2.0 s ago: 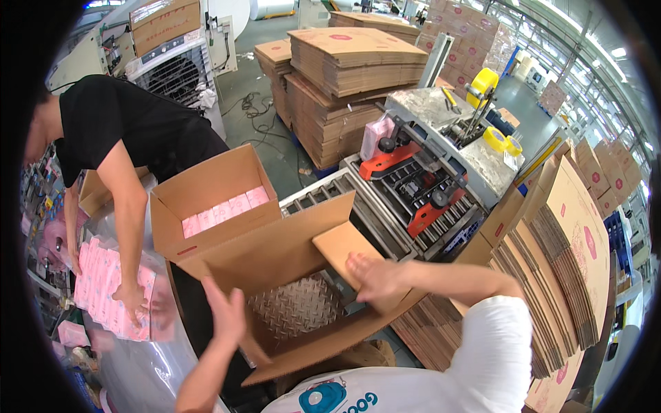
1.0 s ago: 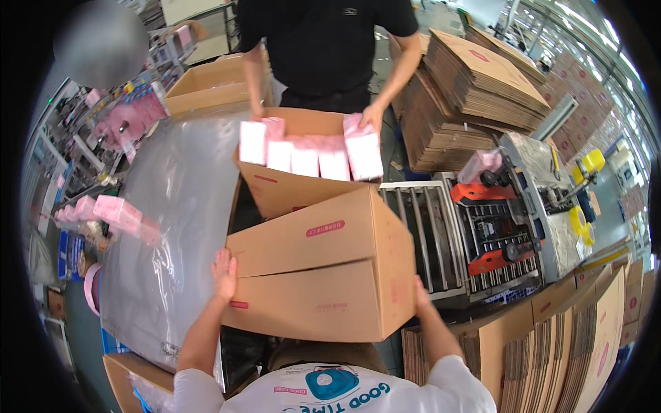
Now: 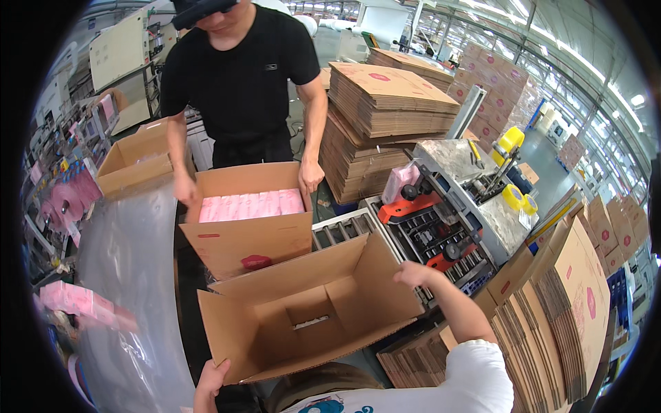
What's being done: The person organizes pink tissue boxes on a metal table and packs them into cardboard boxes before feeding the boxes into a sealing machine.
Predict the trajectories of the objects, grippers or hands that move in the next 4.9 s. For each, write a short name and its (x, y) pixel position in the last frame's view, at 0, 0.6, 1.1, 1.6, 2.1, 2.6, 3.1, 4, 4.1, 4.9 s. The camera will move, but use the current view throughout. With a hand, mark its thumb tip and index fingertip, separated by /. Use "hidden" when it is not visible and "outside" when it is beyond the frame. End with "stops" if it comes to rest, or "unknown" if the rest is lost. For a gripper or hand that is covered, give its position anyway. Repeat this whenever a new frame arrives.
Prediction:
brown cardboard box: (310, 310) (276, 329) (260, 339) stops
pink tissue pack: hidden (114, 311) (119, 307) (117, 265) (108, 264) (113, 351) (115, 352) (307, 339) (303, 339) (285, 337)
pink tissue pack: hidden (71, 304) (81, 297) (110, 281) (106, 283) (119, 378) (121, 377) (284, 343) (281, 343) (267, 341)
pink tissue pack: hidden hidden hidden (65, 293) (77, 293) (116, 403) (127, 401) (263, 346) (260, 347) (251, 345)
pink tissue pack: hidden hidden hidden hidden (68, 307) hidden hidden (232, 346) (231, 348) (235, 351)
pink tissue pack: hidden hidden hidden hidden hidden hidden (91, 334) (336, 333) (329, 334) (305, 329)
left hand: (228, 362)/(231, 360) (236, 410)/(241, 406) (84, 274)/(80, 276) (85, 276)/(79, 268) (92, 311)/(90, 313) outside outside (230, 363)/(225, 348) (224, 362)/(216, 346) outside
right hand: (387, 286)/(387, 287) (310, 279)/(313, 260) (124, 315)/(111, 287) (116, 270)/(114, 239) (113, 281)/(108, 248) (74, 318)/(58, 292) (108, 321)/(118, 315) (346, 355)/(352, 350) (341, 352)/(353, 340) (251, 351)/(255, 325)

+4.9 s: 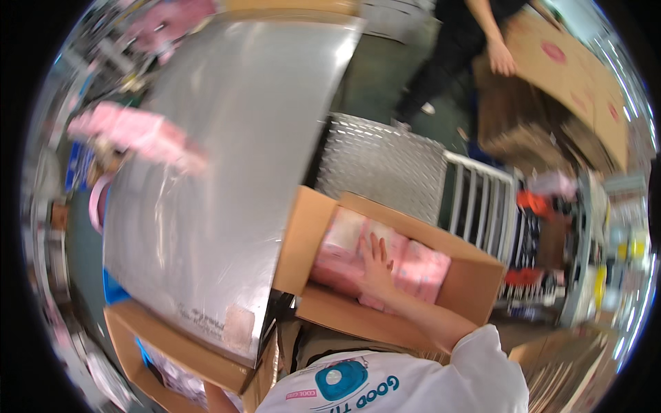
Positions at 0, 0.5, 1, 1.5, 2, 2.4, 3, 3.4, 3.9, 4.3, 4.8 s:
pink tissue pack: (139, 132) (139, 132) (139, 132) (139, 132) (139, 132) (139, 132) (171, 178) (130, 216) (130, 216) (162, 211) (433, 277)
pink tissue pack: hidden (61, 191) (61, 191) (61, 191) (61, 191) (118, 111) (155, 216) (120, 244) (120, 244) (138, 230) (389, 257)
pink tissue pack: hidden (53, 172) (53, 172) (53, 172) (53, 172) (105, 107) (125, 258) (107, 273) (115, 271) (122, 255) (333, 242)
pink tissue pack: hidden hidden hidden hidden (85, 110) (85, 110) (85, 110) (150, 128) (206, 172) (229, 186) (466, 287)
pink tissue pack: hidden hidden hidden hidden hidden hidden (55, 139) (55, 139) (107, 129) (162, 148) (508, 293)
clear plastic hook: hidden (149, 369) (167, 329) hidden hidden hidden hidden hidden hidden hidden hidden
left hand: (211, 356)/(207, 357) (150, 367)/(159, 369) (189, 329)/(173, 322) (163, 369)/(163, 367) (154, 169)/(144, 159) (150, 72)/(138, 76) (190, 294)/(172, 272) (160, 282)/(141, 276) (129, 278)/(128, 271) (129, 246)/(146, 242) (315, 276)/(324, 259)
right hand: (356, 260)/(378, 234) (339, 220)/(340, 213) (366, 242)/(358, 227) (294, 223)/(287, 204) (183, 121)/(181, 91) (192, 111)/(180, 81) (231, 216)/(216, 163) (163, 136)/(158, 102) (160, 119)/(161, 88) (240, 132)/(253, 141) (482, 319)/(485, 295)

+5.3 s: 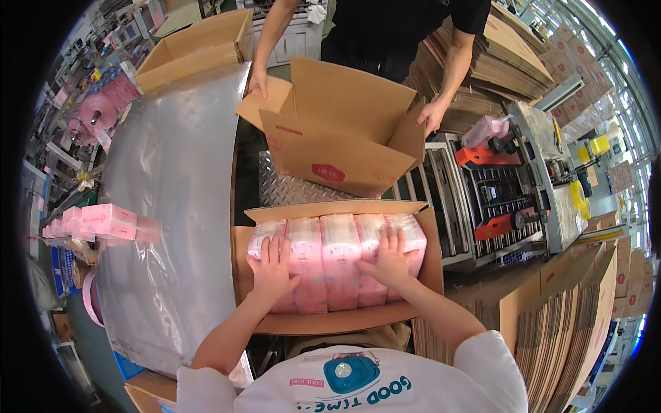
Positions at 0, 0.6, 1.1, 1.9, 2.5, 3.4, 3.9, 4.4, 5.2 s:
brown cardboard box: (339, 268) (356, 271) (415, 249) (414, 243) (469, 182) (535, 206) stops
brown cardboard box: hidden hidden hidden hidden (591, 322) (591, 322) (602, 335) (584, 284) (373, 234)
pink tissue pack: (341, 262) (333, 270) (397, 248) (400, 228) hidden hidden hidden hidden hidden
pink tissue pack: (307, 264) (302, 274) (368, 253) (378, 233) hidden hidden hidden hidden hidden
pink tissue pack: (271, 266) (271, 278) (339, 258) hidden hidden hidden hidden hidden hidden
pink tissue pack: (372, 260) (375, 267) (436, 243) (430, 224) hidden hidden hidden hidden hidden
pink tissue pack: (405, 256) (404, 263) (462, 238) hidden hidden hidden hidden hidden hidden
left hand: (294, 276)/(282, 238) (267, 296)/(259, 281) (294, 284)/(280, 268) (333, 224)/(321, 219) (405, 186)/(387, 172) (604, 356)/(619, 349) unknown
right hand: (360, 266)/(386, 231) (421, 259)/(438, 240) (467, 250)/(469, 253) (453, 252)/(470, 258) (468, 181)/(479, 168) (589, 260)/(596, 260) (614, 336)/(615, 333) unknown

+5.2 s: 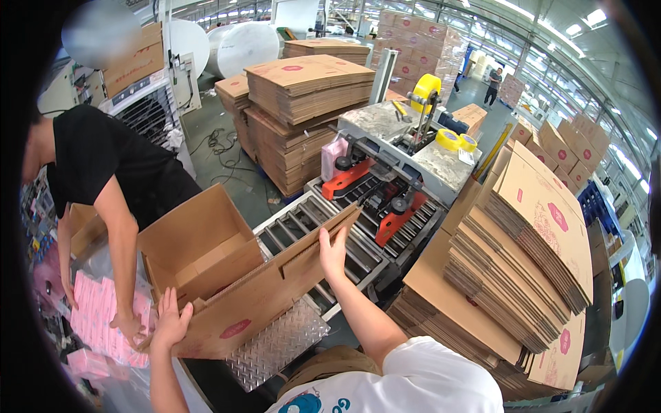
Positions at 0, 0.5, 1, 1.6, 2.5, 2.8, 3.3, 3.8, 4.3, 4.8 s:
brown cardboard box: (258, 294) (272, 313) (282, 311) (255, 332) (275, 315) (254, 346) (266, 341) stops
pink tissue pack: hidden hidden hidden hidden (132, 364) (132, 364) (132, 364) (132, 364) (130, 356) (137, 407)
pink tissue pack: hidden hidden hidden hidden (85, 351) (85, 351) (85, 351) (93, 302) (129, 345) (128, 381)
pink tissue pack: hidden hidden hidden hidden hidden hidden hidden (99, 357) (119, 359) (119, 359)
left hand: (186, 306)/(174, 293) (199, 324)/(182, 317) (198, 271)/(194, 267) (195, 350)/(177, 341) (227, 383)/(228, 383) outside/(241, 409) (94, 373)/(94, 378) (104, 343)/(96, 333) (115, 369)/(113, 373) unknown
right hand: (323, 231)/(349, 225) (326, 292)/(328, 277) (323, 315)/(311, 284) (327, 283)/(327, 288) (339, 250)/(338, 252) (298, 285)/(299, 283) (146, 330)/(116, 301) (115, 282)/(107, 249) (143, 341)/(137, 305) (91, 337)/(73, 315)

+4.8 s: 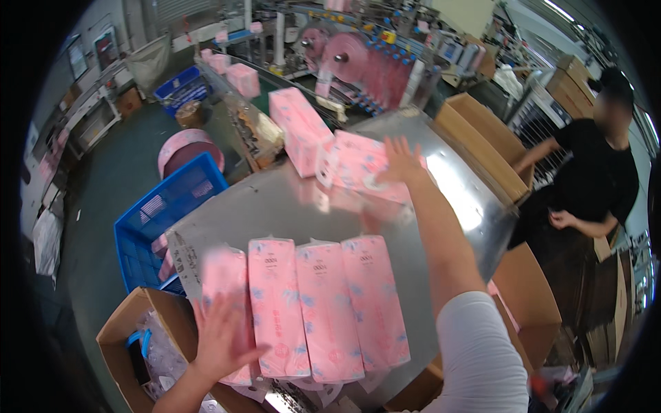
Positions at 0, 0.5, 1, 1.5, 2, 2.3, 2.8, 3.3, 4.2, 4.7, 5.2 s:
pink tissue pack: (328, 310) (353, 315) (488, 403) (449, 401) (449, 401) (449, 401) (439, 400) (437, 402) (437, 402) (437, 402) hidden
pink tissue pack: (376, 301) (398, 314) (508, 410) (462, 409) (462, 409) (460, 407) (453, 407) (449, 409) (449, 409) (449, 409) hidden
pink tissue pack: (279, 308) (301, 306) (464, 388) (432, 391) (432, 391) (432, 391) (432, 391) (408, 391) (410, 386) (410, 386) hidden
pink tissue pack: (227, 310) (255, 320) (432, 379) (422, 381) (422, 381) (422, 381) (422, 381) (399, 379) (399, 378) (399, 378) hidden
pink tissue pack: (370, 165) (442, 303) outside outside (480, 412) (476, 411) (459, 412) (459, 412) (459, 412) (459, 412) hidden
clear plastic hook: hidden hidden hidden hidden hidden hidden (133, 396) outside hidden hidden hidden
left hand: (255, 349)/(229, 311) (252, 302)/(261, 302) (411, 410)/(418, 394) (275, 386)/(271, 371) (226, 401)/(228, 400) (214, 397)/(214, 395) (122, 394)/(122, 389) outside outside outside (172, 380)/(163, 374)
right hand: (376, 184)/(388, 143) (437, 288)/(425, 296) outside outside/(481, 411) outside/(471, 408) outside/(470, 400) (433, 390)/(448, 377) (416, 363)/(425, 353) (438, 387)/(441, 378) outside/(431, 400) (426, 404)/(428, 396)

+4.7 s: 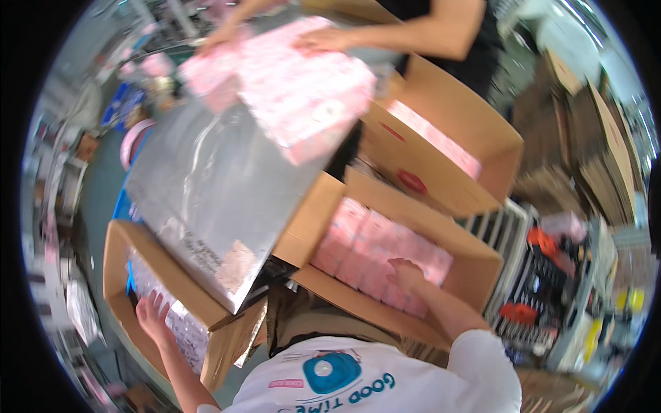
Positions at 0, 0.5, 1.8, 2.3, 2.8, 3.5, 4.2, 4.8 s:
pink tissue pack: (157, 66) (157, 66) (143, 228) (142, 229) (144, 199) (137, 201) (145, 200) (145, 200)
pink tissue pack: hidden hidden (112, 80) (112, 80) (149, 72) (146, 171) (160, 172) (160, 172)
pink tissue pack: hidden hidden (81, 97) (81, 97) (81, 97) (81, 97) (173, 80) (176, 147)
left hand: (147, 298)/(146, 295) (144, 284)/(141, 284) (145, 262)/(150, 261) (139, 268)/(143, 270) (150, 222)/(149, 228) (162, 181)/(140, 176) (161, 180)/(144, 170) (160, 179)/(146, 167)
right hand: (392, 282)/(392, 265) (375, 265)/(381, 257) (275, 195)/(275, 170) (276, 192)/(274, 166) (189, 82)/(180, 65) (175, 181)/(177, 152) (201, 88)/(207, 57) (187, 82)/(192, 66)

